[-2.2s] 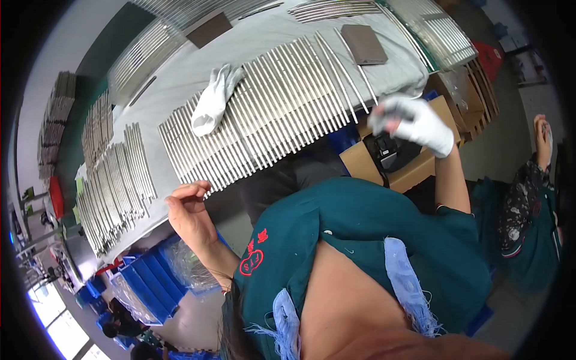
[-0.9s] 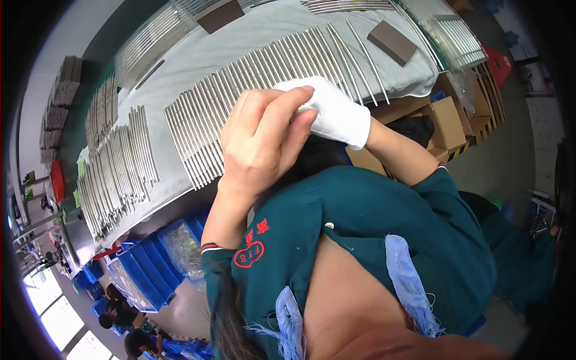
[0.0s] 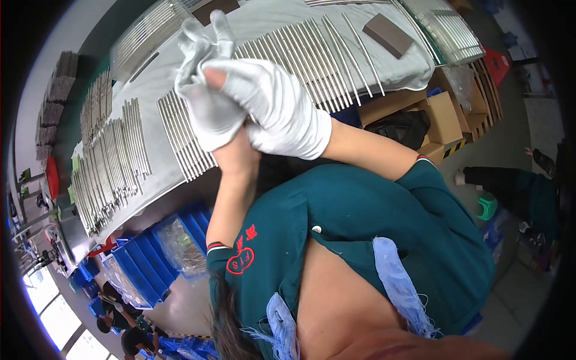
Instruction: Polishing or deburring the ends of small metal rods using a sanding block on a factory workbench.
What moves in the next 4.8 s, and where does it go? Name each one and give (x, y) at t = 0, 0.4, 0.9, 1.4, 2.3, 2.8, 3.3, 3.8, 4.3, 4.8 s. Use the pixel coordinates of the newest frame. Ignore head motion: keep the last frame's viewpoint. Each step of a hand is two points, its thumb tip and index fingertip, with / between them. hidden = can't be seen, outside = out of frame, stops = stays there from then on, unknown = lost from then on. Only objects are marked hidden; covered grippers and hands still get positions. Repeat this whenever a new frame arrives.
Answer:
dark brown sanding block: (388, 35) (388, 35) (388, 35) (388, 35) (390, 32) (321, 46) (304, 38) (304, 41) (289, 56) (272, 63)
row of shiny metal rods: (270, 56) (270, 56) (270, 56) (252, 98) (259, 95) (254, 88) (257, 92) (255, 97) stops
left hand: (203, 91)/(199, 68) (130, 103)/(159, 82) (119, 139)/(99, 101) (211, 131)/(170, 125) (221, 124)/(196, 105) (288, 128)/(261, 99) (298, 131)/(291, 97) (306, 134)/(296, 105) (317, 135)/(302, 105) (319, 135)/(301, 106)
right hand: (234, 120)/(200, 77) (248, 140)/(239, 128) (249, 184)/(235, 165) (328, 93)/(308, 59) (391, 39)/(394, 19) (331, 55)/(326, 22) (324, 49)/(315, 20) (325, 51)/(316, 19) (307, 59)/(289, 41) (302, 65)/(283, 43)

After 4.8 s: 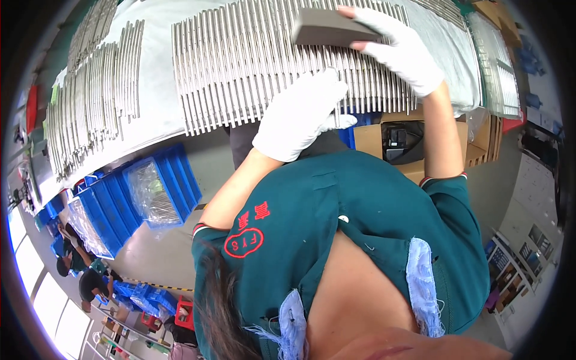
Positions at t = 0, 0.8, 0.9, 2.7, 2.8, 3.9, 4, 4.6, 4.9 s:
dark brown sanding block: (333, 29) (359, 30) (360, 30) (408, 61) (403, 60) (429, 44) (433, 45) (440, 54) (429, 51)
row of shiny metal rods: (292, 59) (293, 58) (292, 58) (292, 51) (291, 48) (293, 47) (295, 44) (296, 46) (292, 48)
left hand: (349, 124)/(342, 86) (348, 124)/(342, 88) (348, 123)/(342, 87) (307, 98)/(299, 52) (309, 99)/(302, 55) (330, 100)/(326, 49) (331, 99)/(326, 48) (347, 95)/(353, 51) (358, 96)/(356, 55)
right hand: (361, 45)/(349, 13) (367, 43)/(353, 11) (374, 42)/(361, 12) (373, 65)/(382, 21) (373, 66)/(380, 23) (394, 61)/(416, 20) (393, 60)/(417, 20) (393, 64)/(417, 19) (380, 64)/(403, 16)

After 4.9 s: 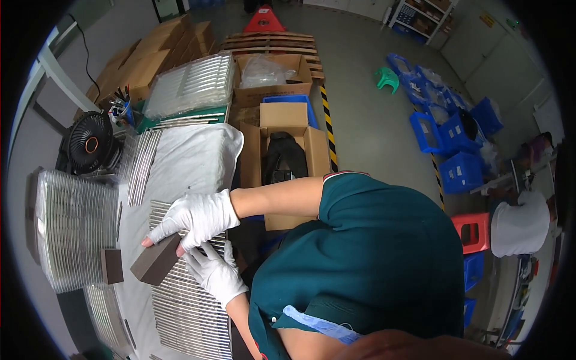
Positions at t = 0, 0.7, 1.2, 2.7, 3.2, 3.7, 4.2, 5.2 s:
dark brown sanding block: (156, 260) (167, 181) (163, 165) (171, 181) (168, 138) (169, 162) (170, 233) (170, 237)
row of shiny metal rods: (187, 288) (191, 271) (198, 277) (196, 282) stops
left hand: (227, 240)/(195, 238) (212, 270)/(173, 270) (188, 335)/(181, 349) (233, 252)/(198, 253) (235, 248)/(198, 251) (229, 250)/(197, 246) (238, 247)/(207, 245) (239, 243)/(210, 244)
right hand: (185, 256)/(146, 243) (191, 191)/(164, 158) (178, 168)/(162, 140) (188, 180)/(165, 160) (181, 153)/(170, 119) (184, 167)/(175, 160) (177, 226)/(156, 223) (175, 227)/(156, 231)

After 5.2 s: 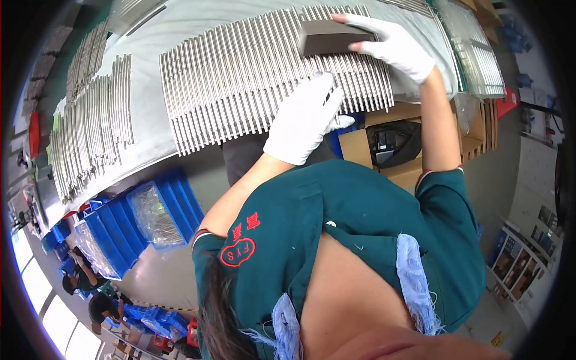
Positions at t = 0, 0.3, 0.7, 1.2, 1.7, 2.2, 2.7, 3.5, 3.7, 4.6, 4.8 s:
dark brown sanding block: (334, 38) (328, 37) (428, 24) (413, 18) (412, 26) (404, 14) outside outside outside (366, 39) (345, 43)
left hand: (346, 123)/(340, 89) (345, 120)/(340, 89) (344, 124)/(342, 81) (354, 125)/(356, 80) (388, 121)/(389, 80) (391, 104)/(387, 79) (393, 109)/(388, 85) (393, 111)/(399, 78) (367, 104)/(368, 74) (365, 116)/(363, 88) (368, 116)/(366, 89)
right hand: (352, 44)/(335, 18) (347, 46)/(332, 18) (432, 46)/(428, 26) (418, 36)/(411, 22) (421, 43)/(410, 32) (425, 23)/(412, 4) outside outside outside (380, 48)/(364, 20) (363, 52)/(345, 26)

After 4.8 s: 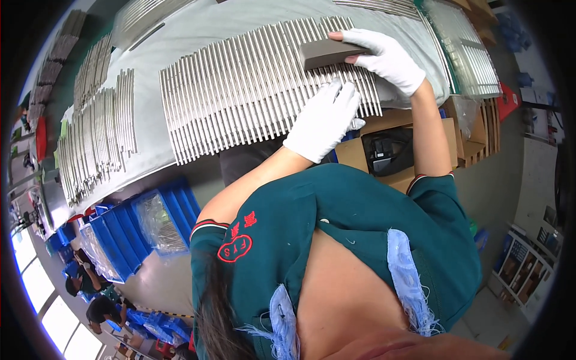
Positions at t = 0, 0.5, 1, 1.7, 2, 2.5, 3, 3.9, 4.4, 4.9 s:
dark brown sanding block: (331, 53) (367, 48) (355, 48) (377, 27) (385, 26) (415, 33) (363, 46) (324, 52) (332, 50) (406, 37)
left hand: (358, 124)/(354, 97) (356, 125)/(354, 97) (356, 124)/(357, 95) (359, 126)/(357, 89) (358, 122)/(357, 90) (339, 107)/(342, 84) (354, 126)/(354, 94) (356, 127)/(354, 96) (354, 127)/(354, 96) (360, 131)/(356, 91)
right hand: (349, 61)/(331, 37) (382, 60)/(368, 31) (370, 60)/(356, 29) (388, 44)/(385, 29) (391, 43)/(389, 32) (417, 52)/(417, 38) (376, 59)/(376, 28) (341, 60)/(328, 33) (347, 62)/(336, 32) (419, 52)/(411, 35)

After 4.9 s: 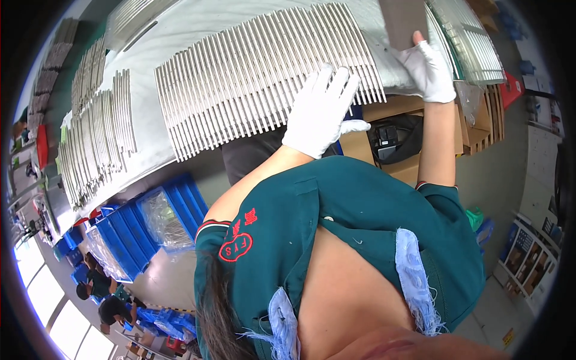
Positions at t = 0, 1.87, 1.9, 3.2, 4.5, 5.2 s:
dark brown sanding block: (404, 22) (367, 20) (357, 21) (263, 55) (304, 38) (365, 7)
row of shiny metal rods: (268, 76) (257, 71) (257, 71) (253, 80) (256, 78) (259, 75)
left hand: (362, 119)/(356, 78) (318, 115)/(297, 70) (309, 114)/(288, 72) (308, 124)/(296, 92) (312, 122)/(296, 92) (311, 130)/(299, 88)
right hand: (419, 36)/(410, 20) (379, 36)/(385, 9) (368, 36)/(378, 5) (285, 59)/(263, 31) (323, 43)/(303, 19) (378, 28)/outside

